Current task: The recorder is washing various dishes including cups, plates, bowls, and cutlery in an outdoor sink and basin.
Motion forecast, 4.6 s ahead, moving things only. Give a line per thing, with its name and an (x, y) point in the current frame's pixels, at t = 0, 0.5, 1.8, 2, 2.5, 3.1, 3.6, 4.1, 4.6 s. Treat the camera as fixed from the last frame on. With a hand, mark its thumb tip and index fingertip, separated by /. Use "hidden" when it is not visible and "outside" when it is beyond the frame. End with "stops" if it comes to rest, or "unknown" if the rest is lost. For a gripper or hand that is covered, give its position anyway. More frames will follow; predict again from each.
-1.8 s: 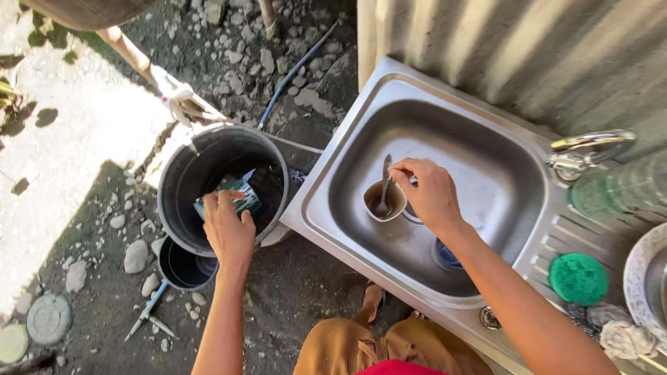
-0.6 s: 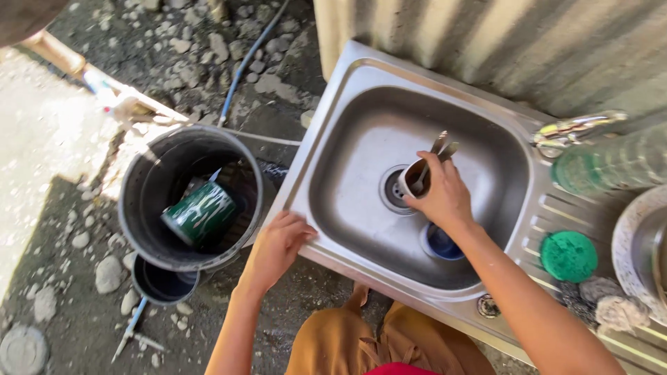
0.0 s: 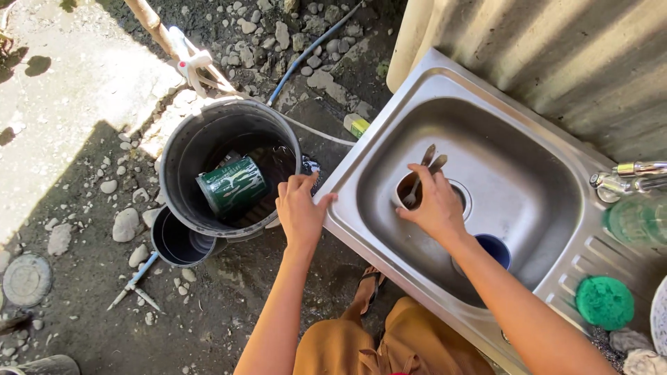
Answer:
square beige cup: (413, 192) (410, 200) (520, 208) (523, 205) (535, 200) (562, 201) (525, 163) (435, 147) (430, 156)
metal spoon and fork: (425, 170) (402, 193) outside outside outside outside (645, 195) outside outside
blue cup: (488, 253) (488, 253) (488, 253) (488, 253) (488, 253) (488, 253) (488, 253) (488, 253) (532, 187)
left hand: (335, 194)/(319, 177) (256, 300)/(248, 282) (523, 237)/(522, 174) (524, 233)/(529, 178) (535, 223)/(547, 178) (558, 220)/(589, 169) (520, 134)/(548, 166) (449, 169)/(445, 120) (473, 184)/(473, 165)
right hand: (399, 213)/(412, 167) (398, 223)/(407, 175) (583, 203)/(615, 177) (593, 179)/(617, 146) (543, 178)/(551, 177) (605, 237)/(605, 241) (540, 178)/(537, 177) (495, 233)/(533, 196) (514, 200)/(562, 170)

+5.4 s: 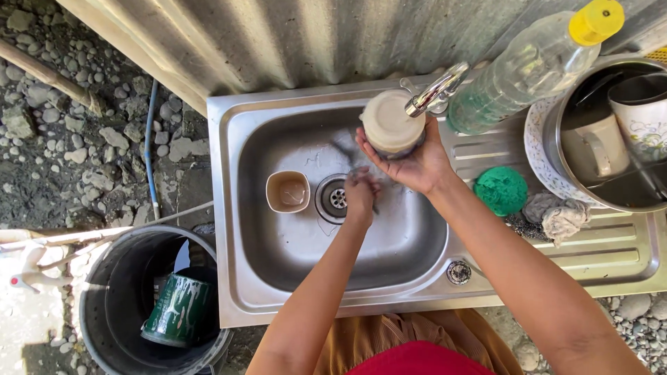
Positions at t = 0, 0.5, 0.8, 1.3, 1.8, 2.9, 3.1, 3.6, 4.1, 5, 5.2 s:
metal spoon and fork: (356, 177) (276, 200) (255, 221) (262, 228) stops
blue cup: (393, 124) (347, 161) (303, 163) (295, 161) (309, 168) stops
chrome faucet: (438, 91) (438, 91) (438, 91) (438, 91) (403, 95) (421, 90) stops
cream mug with handle: (594, 149) (594, 149) (594, 149) (594, 149) (594, 149) (580, 154) (580, 144) (643, 143) (448, 194) (325, 248) (292, 246)
white floral mug with black interior: (643, 115) (643, 115) (643, 115) (643, 115) (643, 115) (640, 111) (660, 97) outside (617, 152) (378, 176) (363, 200)
left hand: (365, 173)/(368, 169) (281, 229)/(281, 205) (242, 242)/(249, 226) (320, 189)/(326, 165) (399, 106)/(381, 89) (598, 168)/(573, 126) (592, 165)/(580, 139) (622, 184)/(657, 174) (453, 221)/(461, 216) (324, 260)/(321, 245) (294, 269)/(297, 253)
right hand: (423, 105)/(372, 115) (329, 189)/(350, 129) (298, 193)/(293, 139) (374, 129)/(368, 121) (423, 169)/(419, 151) (616, 134)/outside (647, 120)/outside (647, 131)/outside (601, 196)/(639, 122) (397, 156)/(380, 161) (361, 212)/(363, 174)

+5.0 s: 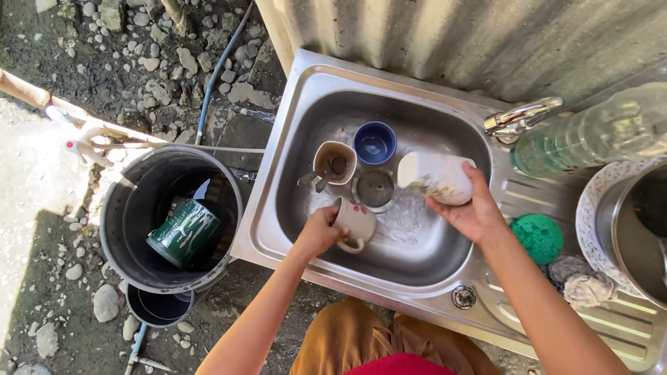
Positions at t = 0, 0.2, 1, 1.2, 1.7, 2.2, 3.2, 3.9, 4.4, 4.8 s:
cream mug with handle: (353, 222) (327, 207) (324, 207) (319, 208) (325, 212) (327, 207) stops
white floral mug with black interior: (436, 177) (415, 192) (360, 219) (363, 218) (371, 146) (379, 128) stops
round black lid: (652, 200) (652, 200) (652, 200) (652, 200) (652, 200) (652, 200) outside (452, 218) (303, 217) (317, 208)
large metal spoons: outside outside outside outside outside outside outside (539, 242) (358, 187) (312, 161)
left hand: (350, 232)/(352, 217) (321, 227)/(330, 214) (310, 224)/(325, 203) (294, 220)/(305, 203) (331, 232)/(339, 217) (506, 227)/(517, 215) outside (442, 220)/(440, 213) (289, 230)/(287, 219) (296, 220)/(305, 210)
right hand: (467, 163)/(443, 165) (410, 200)/(428, 167) (355, 248)/(349, 198) (359, 246)/(355, 197) (370, 176)/(364, 123) (551, 219)/(569, 203) outside (556, 260)/(548, 272) (378, 194)/(384, 205) (323, 149)/(321, 156)

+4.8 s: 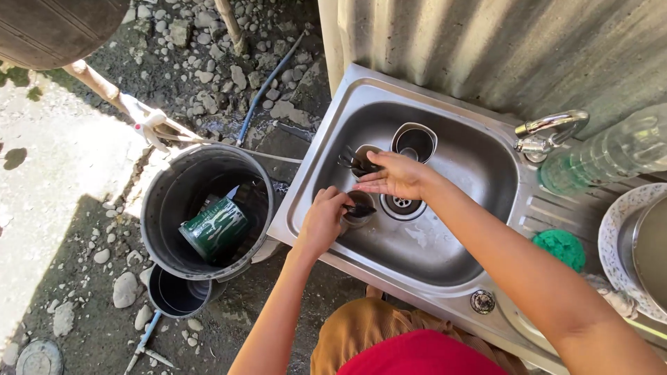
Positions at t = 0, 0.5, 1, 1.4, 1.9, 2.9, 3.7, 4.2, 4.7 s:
round black lid: (357, 205) (363, 200) (378, 195) stops
large metal spoons: (357, 164) (378, 151) stops
stainless steel bowl: (648, 250) (648, 250) (648, 250) (662, 234) outside (509, 193) (492, 188) (464, 187) (491, 195)
left hand: (339, 212)/(349, 204) (346, 222)/(356, 204) (546, 245)/(552, 228) (625, 228)/(615, 200) (642, 266)/(638, 218) (433, 180)/(436, 176) (435, 196)/(435, 189) (418, 203)/(427, 151) (430, 200)/(491, 174)
right hand: (370, 153)/(365, 160) (410, 203)/(402, 201) (619, 250)/(614, 240) outside outside (562, 219)/(588, 175) (540, 215)/(564, 181) (411, 221)/(417, 210) (457, 212)/(468, 193)

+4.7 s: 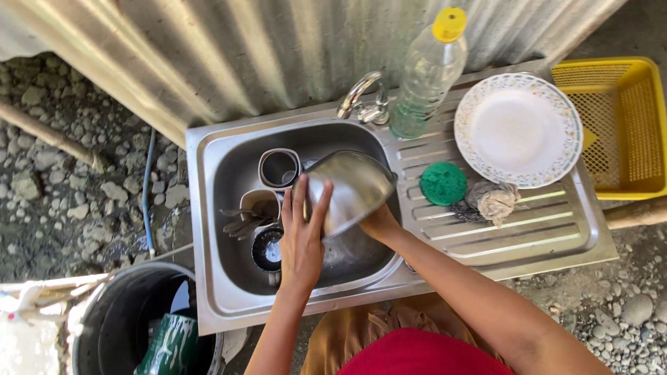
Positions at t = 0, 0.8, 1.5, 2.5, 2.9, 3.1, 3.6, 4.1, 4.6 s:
chrome faucet: (365, 98) (365, 98) (365, 98) (364, 80) (364, 81) (364, 86) stops
stainless steel bowl: (347, 193) (501, 197) (516, 79) stops
white plate with floral rim: (518, 130) (550, 116) (541, 125) (328, 178) (331, 173) (332, 173) (336, 176) (337, 177) (343, 181)
plastic soap bottle with yellow cap: (427, 75) (427, 75) (427, 75) (427, 75) (427, 75) (427, 75) (427, 75) (427, 75) (454, 59)
left hand: (304, 230)/(327, 181) (425, 225)/(408, 208) (441, 133)/(435, 134) (273, 206)/(294, 193) (275, 196)/(297, 187) (274, 195)/(296, 187) (278, 194)/(303, 180) (282, 195)/(302, 186) (284, 195)/(303, 188)
right hand: (354, 206)/(351, 184) (571, 164)/(592, 152) (598, 173)/(595, 158) (343, 120)/(348, 77) (338, 120)/(340, 86) (347, 124)/(345, 92) (328, 167)/(323, 128) (423, 174)/(466, 184) (401, 95)/(435, 80)

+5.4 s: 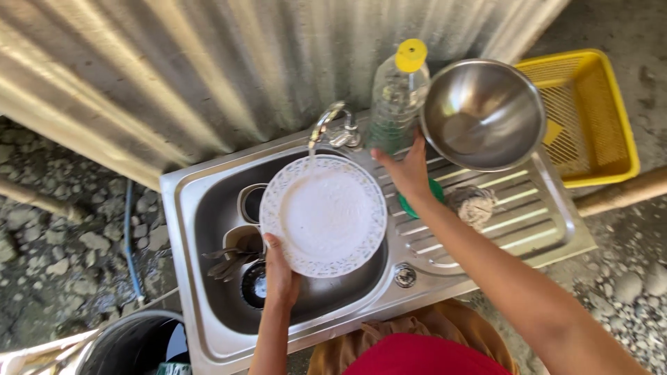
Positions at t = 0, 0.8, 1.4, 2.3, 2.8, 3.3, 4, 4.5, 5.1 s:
crumpled gray dishcloth: (474, 207) (450, 215) (399, 241) (399, 241) (399, 241) (399, 241) (393, 227) (435, 191) (435, 191)
steel wool scrubber: (424, 220) (424, 220) (423, 228) (343, 214) (349, 186) (341, 203) (333, 200) (334, 195) (273, 176)
right hand: (371, 155)/(412, 118) (443, 240)/(450, 209) (434, 232)/(440, 221) (354, 211)/(348, 191) (360, 204)/(373, 199) (327, 138)/(316, 122) (392, 235)/(386, 209) (356, 209)/(343, 178) (315, 192)/(280, 171)

